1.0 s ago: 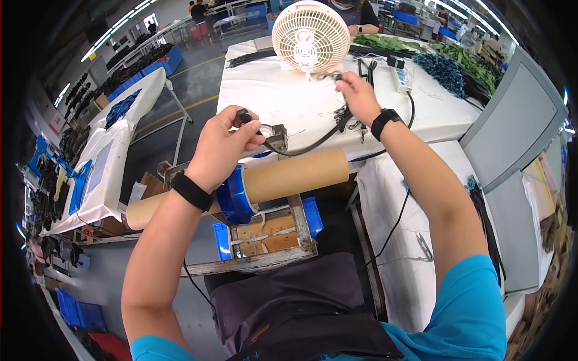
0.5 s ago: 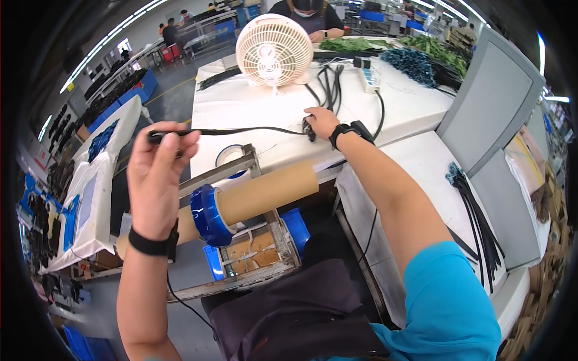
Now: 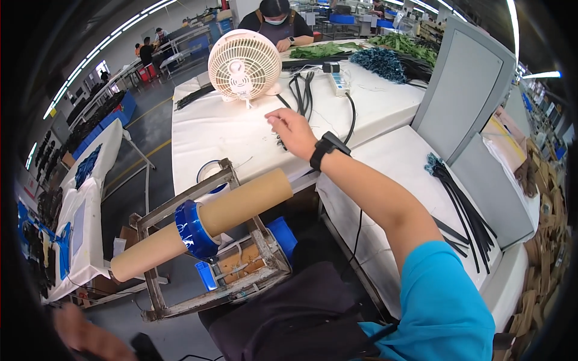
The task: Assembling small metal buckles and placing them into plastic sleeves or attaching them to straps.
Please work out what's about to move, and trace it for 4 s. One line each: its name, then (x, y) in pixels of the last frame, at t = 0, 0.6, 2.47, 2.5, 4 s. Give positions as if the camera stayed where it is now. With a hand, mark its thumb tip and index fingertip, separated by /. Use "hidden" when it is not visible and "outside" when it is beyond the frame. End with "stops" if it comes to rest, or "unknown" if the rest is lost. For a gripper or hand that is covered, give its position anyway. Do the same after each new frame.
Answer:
black strap with metal clasps: (234, 251) (273, 336) (276, 344) (276, 344) (273, 324)
right hand: (273, 121)/(269, 118) (282, 334)/(279, 331) (274, 353)/(266, 343) (274, 353)/(266, 343) (271, 332)/(265, 320)

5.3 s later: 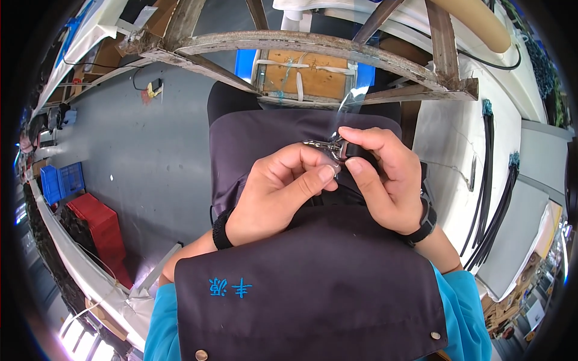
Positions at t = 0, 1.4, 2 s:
black strap with metal clasps: (355, 152) (357, 169) (357, 173)
left hand: (325, 170)/(330, 169) (338, 160)/(329, 145) (346, 146)/(353, 133)
right hand: (350, 161)/(347, 134) (346, 175)/(345, 152) (345, 184)/(355, 164)

